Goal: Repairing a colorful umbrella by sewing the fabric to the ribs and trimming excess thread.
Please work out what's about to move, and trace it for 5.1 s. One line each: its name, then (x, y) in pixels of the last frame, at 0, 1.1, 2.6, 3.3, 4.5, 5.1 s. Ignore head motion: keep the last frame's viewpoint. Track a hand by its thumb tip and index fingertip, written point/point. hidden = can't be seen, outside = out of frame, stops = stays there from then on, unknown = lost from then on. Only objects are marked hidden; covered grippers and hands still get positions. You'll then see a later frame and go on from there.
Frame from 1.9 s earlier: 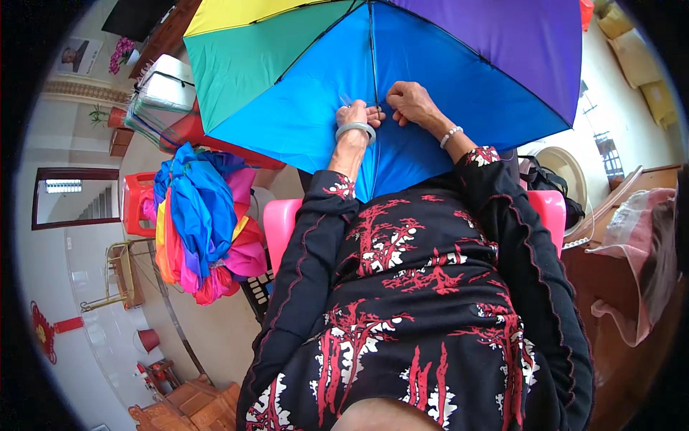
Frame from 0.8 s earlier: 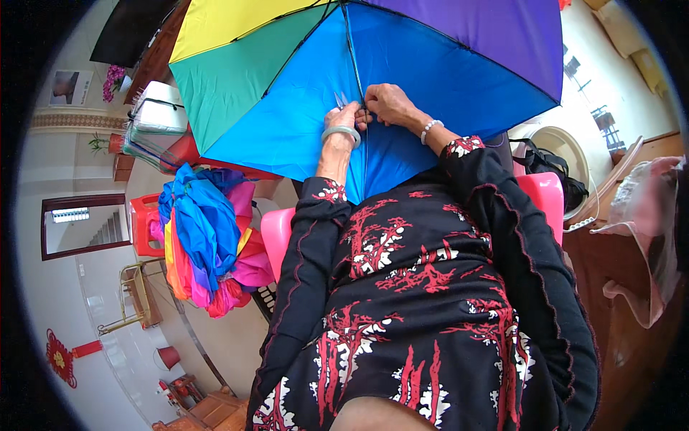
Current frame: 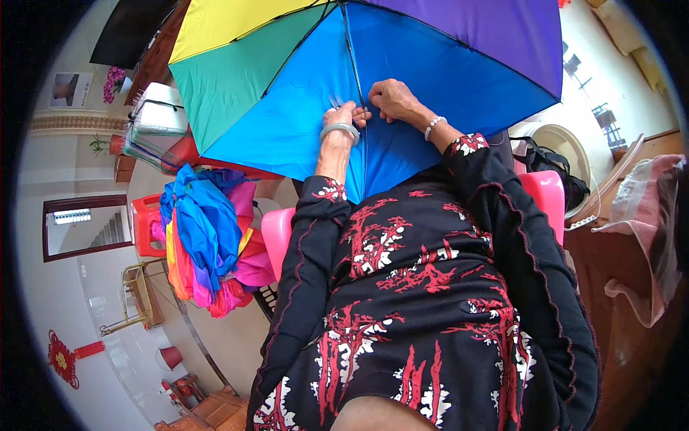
right hand: (373, 98)/(372, 102) (383, 86)/(386, 86) (375, 102)/(379, 104) (377, 102)/(379, 104) (374, 88)/(376, 88) (371, 96)/(370, 100)

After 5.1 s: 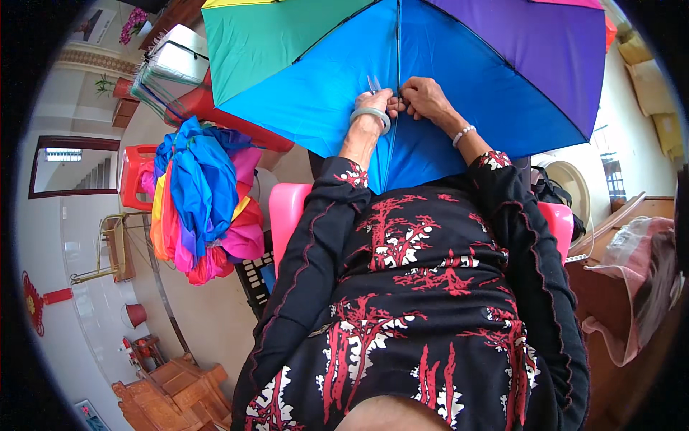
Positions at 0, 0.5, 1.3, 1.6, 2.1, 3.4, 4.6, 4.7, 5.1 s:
small thread snips: (375, 89) (379, 88) (377, 87) (384, 89) (386, 88) (390, 85) (380, 86) stops
left hand: (388, 88)/(390, 94) (393, 88)/(396, 94) (392, 90)/(396, 94) (402, 99)/(398, 101) (399, 97)/(395, 95) (396, 87)/(394, 95) (392, 92)/(393, 97) stops
right hand: (405, 91)/(402, 95) (407, 91)/(402, 95) (419, 81)/(416, 85) (407, 78)/(405, 83) (416, 71)/(414, 76) (414, 86)/(412, 89) (409, 102)/(411, 100) (409, 102)/(411, 100) (406, 97)/(403, 95)

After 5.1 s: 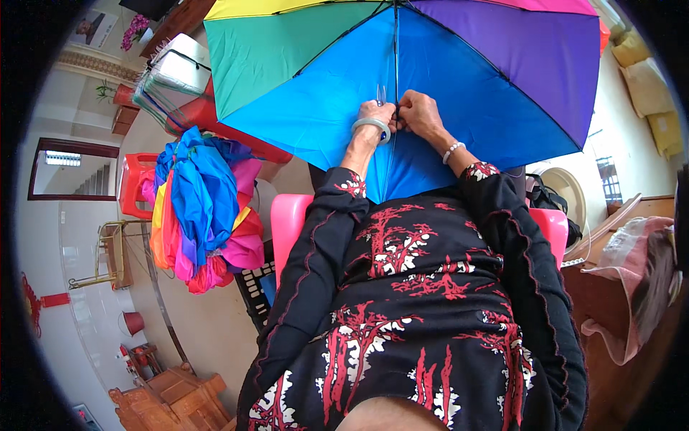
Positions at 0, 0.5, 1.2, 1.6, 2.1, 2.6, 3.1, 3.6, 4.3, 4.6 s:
small thread snips: (381, 99) (381, 99) (383, 100) (385, 100) (388, 99) (389, 98) (392, 100) (394, 106) (373, 91) (383, 94)
left hand: (390, 106)/(392, 112) (390, 106)/(393, 116) (395, 106)/(398, 115) (400, 105)/(397, 114) (399, 107)/(396, 114) (396, 103)/(397, 113) (391, 103)/(386, 107) (395, 118)/(387, 106) (390, 95)/(393, 98) (397, 99)/(401, 102)
right hand: (403, 109)/(401, 106) (402, 109)/(397, 102) (405, 100)/(404, 101) (407, 99)/(407, 100) (413, 94)/(412, 96) (410, 103)/(411, 103) (417, 99)/(420, 102) (422, 84)/(423, 84) (413, 89)/(413, 95) (411, 91)/(411, 97)

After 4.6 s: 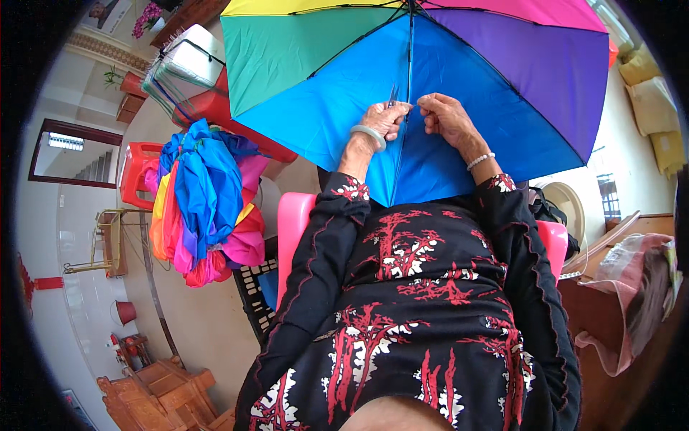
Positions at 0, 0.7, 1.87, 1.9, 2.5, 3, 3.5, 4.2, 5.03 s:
small thread snips: (393, 100) (392, 101) (391, 99) (391, 99) (387, 100) (384, 100) (384, 96) (560, 59) (607, 116)
sewing needle: (415, 105) (415, 106) (415, 107) (415, 107) (416, 102) (426, 92) (423, 102) hidden hidden
left hand: (407, 106)/(410, 109) (409, 111)/(407, 114) (407, 108)/(411, 110) (407, 108)/(411, 110) (406, 108)/(403, 111) (403, 106)/(394, 111) (401, 104)/(402, 105) (570, 86)/(564, 91) (601, 115)/(599, 112)
right hand: (421, 99)/(421, 105) (421, 99)/(422, 104) (421, 100)/(422, 105) (421, 100)/(422, 105) (424, 96)/(422, 101) (437, 86)/(432, 90) (431, 94)/(430, 98) (407, 110)/(404, 116) (377, 107)/(364, 111)

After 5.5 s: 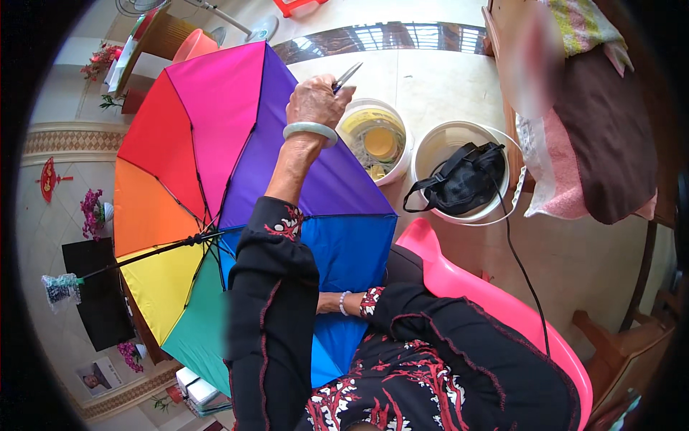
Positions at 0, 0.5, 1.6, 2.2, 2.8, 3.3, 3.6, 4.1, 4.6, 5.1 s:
small thread snips: (341, 81) (362, 112) (285, 312) (249, 330) (205, 376) (182, 391) (185, 388) (185, 387) (234, 366) (348, 302)
left hand: (336, 93)/(334, 94) (324, 136)/(317, 127) (291, 299)/(294, 298) (250, 318)/(255, 318) (204, 373)/(207, 373) (186, 393)/(186, 395) (189, 389)/(188, 391) (192, 387)/(190, 387) (233, 348)/(232, 346) (350, 312)/(349, 311)
right hand: (288, 314)/(288, 320) (309, 308)/(309, 308) (289, 295)/(291, 294) (282, 252)/(289, 261) (294, 278)/(306, 281) (302, 272)/(313, 276) (304, 272)/(314, 275) (303, 270)/(315, 273) (300, 266)/(311, 269) (302, 262)/(312, 265)

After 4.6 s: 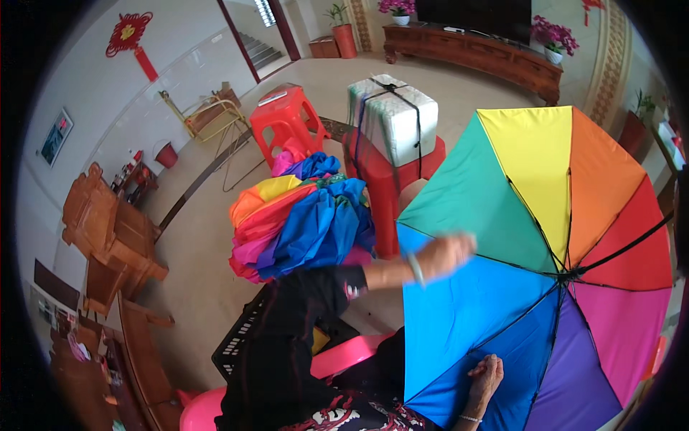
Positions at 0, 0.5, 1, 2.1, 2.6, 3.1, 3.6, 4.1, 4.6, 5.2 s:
rainbow umbrella: (544, 275) (544, 275) (544, 275) (518, 315) (527, 329) stops
small thread snips: (438, 231) (458, 407) (430, 404) (440, 381) (461, 349) (441, 349) (430, 415) (374, 341) (320, 257) (320, 228)
long strand of thread: hidden hidden hidden (474, 389) (451, 399) (445, 413) (437, 430) (479, 403) (508, 364) hidden
left hand: (465, 251)/(466, 248) (448, 403)/(446, 398) (428, 395)/(426, 391) (436, 382)/(440, 380) (467, 364)/(477, 360) (459, 363)/(476, 360) (434, 430)/(449, 427) (382, 359)/(400, 351) (339, 257)/(355, 255) (340, 228)/(352, 231)
right hand: (495, 354)/(486, 359) (496, 356)/(488, 362) (500, 353)/(490, 355) (525, 383)/(523, 380) outside (451, 404)/(457, 400) outside outside (592, 422)/(590, 419) unknown

